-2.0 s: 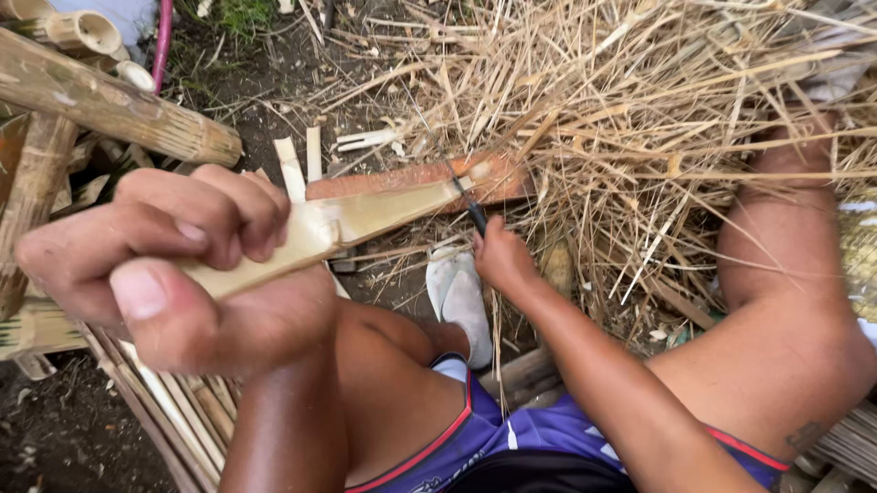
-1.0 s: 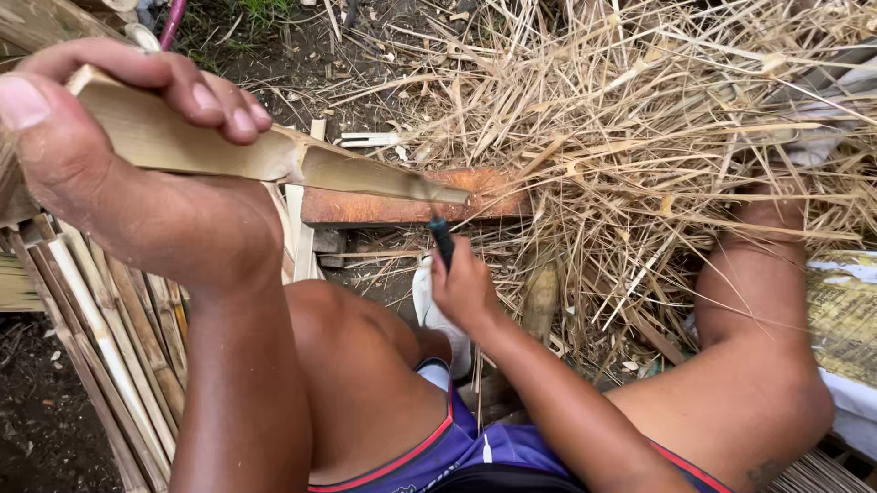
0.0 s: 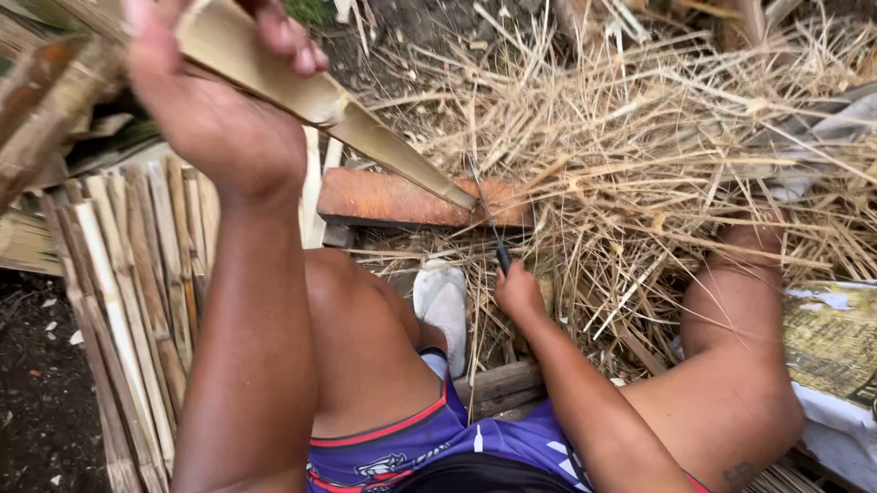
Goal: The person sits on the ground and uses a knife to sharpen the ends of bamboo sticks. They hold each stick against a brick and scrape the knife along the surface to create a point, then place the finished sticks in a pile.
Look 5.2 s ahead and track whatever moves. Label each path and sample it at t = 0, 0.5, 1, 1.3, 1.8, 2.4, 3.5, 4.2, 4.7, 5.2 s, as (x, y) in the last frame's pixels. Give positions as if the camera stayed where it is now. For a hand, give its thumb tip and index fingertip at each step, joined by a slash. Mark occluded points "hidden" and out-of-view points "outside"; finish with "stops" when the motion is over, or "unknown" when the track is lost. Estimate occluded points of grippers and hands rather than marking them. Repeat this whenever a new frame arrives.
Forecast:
long knife with black and blue handle: (491, 219) (452, 180) (402, 181) (448, 199) (549, 211) (531, 226) (462, 185) (482, 214) (429, 171) (465, 172)
wide split bamboo stick: (336, 112) (375, 144) (364, 113) (344, 111) (382, 225) (383, 134) (388, 144) (397, 140) (388, 105) (373, 87)
left hand: (138, 20)/(245, 13) (289, 106)/(296, 93) (270, 56)/(269, 69) (225, 39)/(228, 57) (347, 164)/(378, 168) (423, 139)/(438, 138) (341, 93)/(353, 130) (374, 140)/(369, 122) (340, 92)/(374, 103) (374, 74)/(422, 95)
right hand: (499, 270)/(512, 274) (464, 271)/(474, 272) (440, 278)/(454, 257) (458, 252)/(471, 243) (544, 265)/(552, 274) (539, 305)/(553, 285) (468, 250)/(478, 248) (487, 254)/(499, 258) (466, 275)/(479, 255) (476, 278)/(482, 274)

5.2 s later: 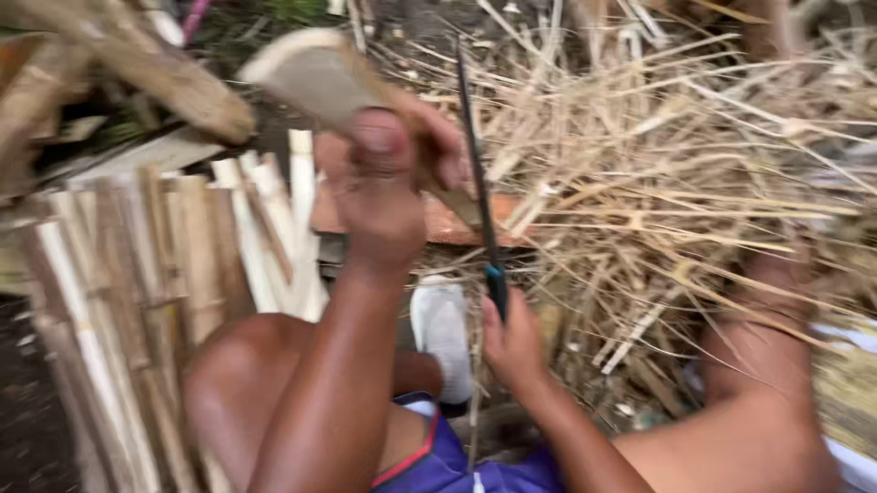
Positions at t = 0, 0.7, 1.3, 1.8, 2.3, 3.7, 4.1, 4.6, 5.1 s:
long knife with black and blue handle: (481, 192) (491, 201) (488, 188) (498, 234) (478, 229) (502, 246) (592, 244) (522, 353) (456, 247)
wide split bamboo stick: (391, 137) (439, 136) (445, 78) (437, 131) (170, 65) hidden hidden hidden hidden
narrow split bamboo stick: (319, 232) (319, 232) (319, 232) (319, 232) (319, 232) (142, 310) (297, 268) (495, 282) (443, 257)
left hand: (393, 128)/(448, 140) (460, 190)/(468, 167) (503, 109)/(467, 95) (479, 159)/(444, 141) (221, 99)/(97, 57) outside outside/(79, 278) (483, 351)/(474, 341) (357, 278)/(367, 277)
right hand: (487, 308)/(493, 303) (501, 324)/(509, 320) (489, 305)/(499, 298) (502, 288)/(515, 297) (498, 291)/(509, 293) (526, 293)/(536, 295) (585, 294)/(591, 301) (534, 418)/(546, 379) (507, 384)/(522, 353)

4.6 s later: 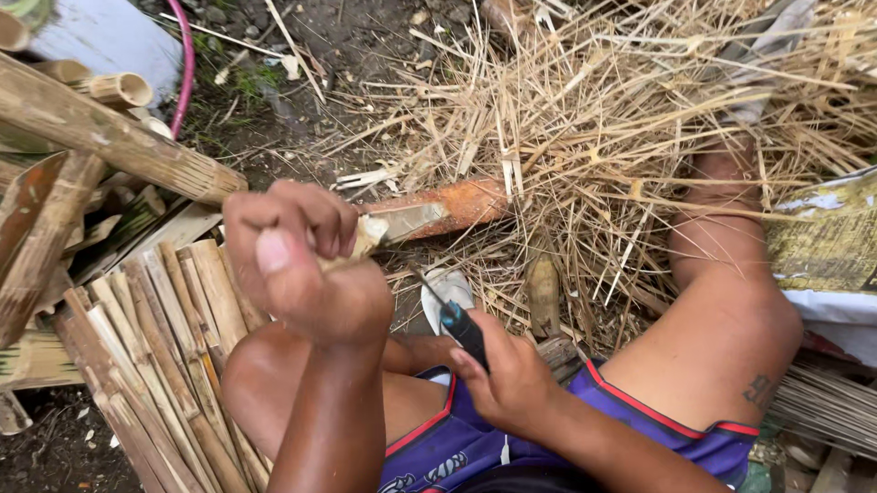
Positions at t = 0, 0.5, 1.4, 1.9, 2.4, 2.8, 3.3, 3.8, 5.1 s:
long knife with black and blue handle: (438, 299) (366, 232) (420, 229) (395, 250) (440, 244) (466, 245) (391, 219) (380, 265) (471, 241)
narrow split bamboo stick: (367, 233) (324, 220) (288, 212) (279, 214) (289, 204) (251, 188) (261, 224) (237, 242) (273, 171)
left hand: (273, 228)/(304, 245) (198, 211)/(232, 227) (153, 189)/(192, 211) (128, 203)/(176, 220) (150, 191)/(192, 206) (102, 178)/(167, 163) (92, 242)/(183, 233) (60, 264)/(153, 271) (120, 160)/(187, 132)
right hand: (460, 348)/(466, 316) (435, 328)/(443, 302) (439, 285)/(451, 276) (432, 291)/(438, 274) (451, 267)/(463, 262) (486, 289)/(498, 278) (416, 271)/(428, 262) (429, 297)/(438, 286) (488, 283)/(504, 277)

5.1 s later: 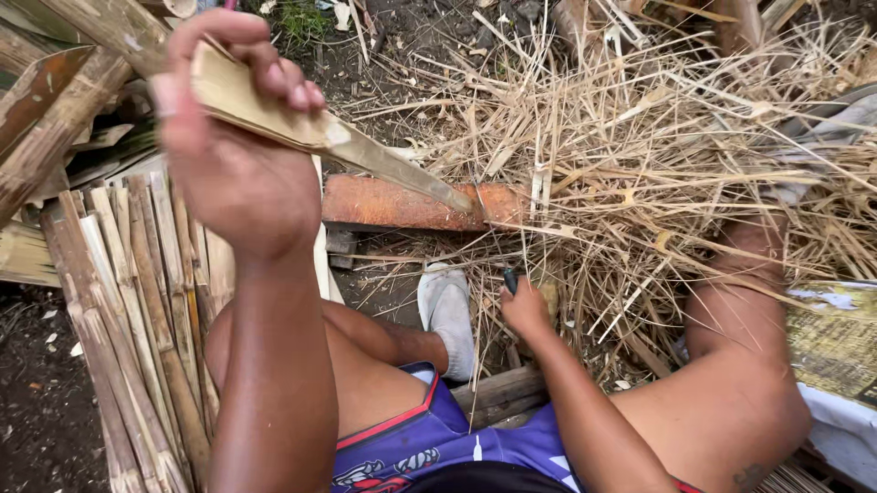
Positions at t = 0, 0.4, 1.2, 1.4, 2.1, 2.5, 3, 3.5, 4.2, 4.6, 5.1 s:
long knife with black and blue handle: (493, 240) (439, 170) (428, 180) (473, 206) (491, 234) (545, 225) (519, 223) (411, 232) (406, 278) (463, 265) (468, 225)
narrow split bamboo stick: (336, 136) (415, 127) (376, 101) (383, 96) (348, 82) (437, 308) (369, 130) (411, 227) (405, 245) (398, 237) (342, 165)
left hand: (179, 92)/(257, 71) (377, 112)/(381, 112) (322, 46)/(324, 67) (305, 29)/(310, 61) outside (470, 232)/(472, 233) (424, 141)/(439, 158) (386, 221)/(389, 233) (334, 282)/(354, 290) (318, 266)/(336, 277) (240, 164)/(298, 155)
right hand: (502, 286)/(518, 284) (472, 295)/(478, 280) (455, 273)/(467, 268) (471, 248)/(483, 250) (495, 273)/(509, 276) (541, 269)/(548, 283) (533, 296)/(546, 282) (451, 299)/(464, 282) (453, 295)/(456, 286) (462, 265)/(473, 264) (483, 278)/(496, 271)

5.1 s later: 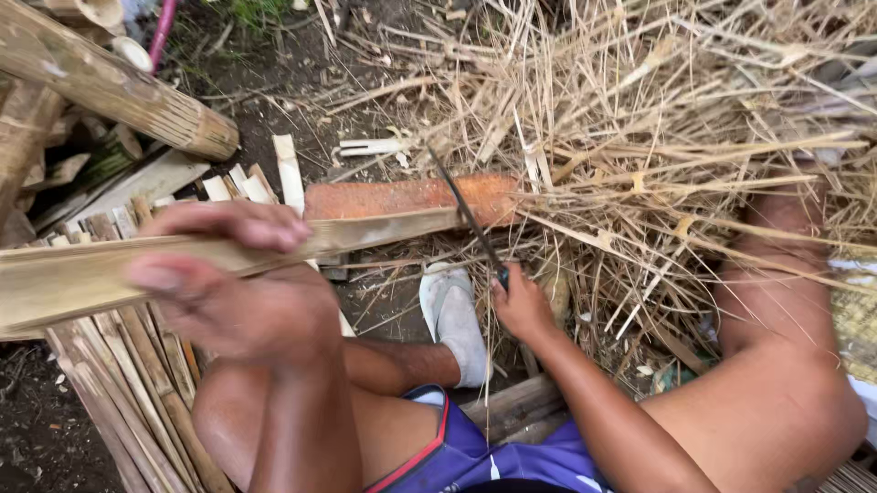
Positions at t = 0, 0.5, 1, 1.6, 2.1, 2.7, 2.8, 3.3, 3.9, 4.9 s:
long knife with black and blue handle: (470, 222) (458, 254) (485, 243) (453, 235) (464, 239) (458, 218) (477, 226) (455, 263) (487, 224) (479, 246)
narrow split bamboo stick: (295, 242) (337, 268) (326, 260) (292, 235) (333, 223) (339, 226) (335, 228) (340, 194) (314, 172) (127, 250)
left hand: (160, 282)/(241, 237) (203, 348)/(279, 288) (174, 332)/(257, 273) (121, 266)/(228, 249) (255, 270)/(285, 214) (182, 334)/(277, 264) (170, 327)/(270, 256) (301, 199)/(302, 186) (223, 127)/(234, 139) (178, 292)/(116, 276)
right hand: (491, 278)/(504, 267) (453, 284)/(464, 276) (488, 273)/(501, 277) (479, 284)/(490, 277) (478, 283)/(482, 268) (483, 272)/(491, 259) (491, 270)/(505, 263) (468, 309)/(470, 289) (496, 269)/(505, 273) (490, 276)/(502, 283)

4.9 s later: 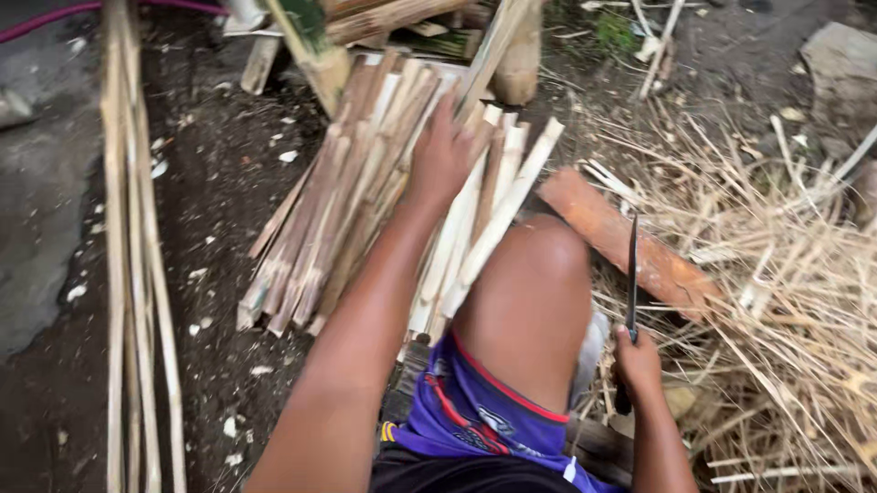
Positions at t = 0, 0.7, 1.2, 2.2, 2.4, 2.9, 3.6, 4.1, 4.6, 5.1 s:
long knife with black and blue handle: (632, 301) (655, 274) (658, 318) (799, 301) outside (811, 344) (715, 262) (693, 288) (681, 276) (669, 286)
pale split bamboo stick: (503, 219) (496, 208) (530, 141) outside outside outside outside outside (846, 174) (794, 177)
left hand: (465, 137)/(446, 94) (452, 297)/(440, 281) (511, 122)/(503, 100) outside outside outside outside outside (822, 94)/(769, 97) (715, 110)/(695, 113)
right hand: (621, 330)/(622, 345) (624, 355)/(626, 345) (633, 363)/(650, 365) (737, 436)/(752, 423) outside (772, 444)/(808, 434) (700, 379)/(717, 366) (675, 316)/(686, 320) (660, 305)/(673, 311) (654, 314)/(661, 315)

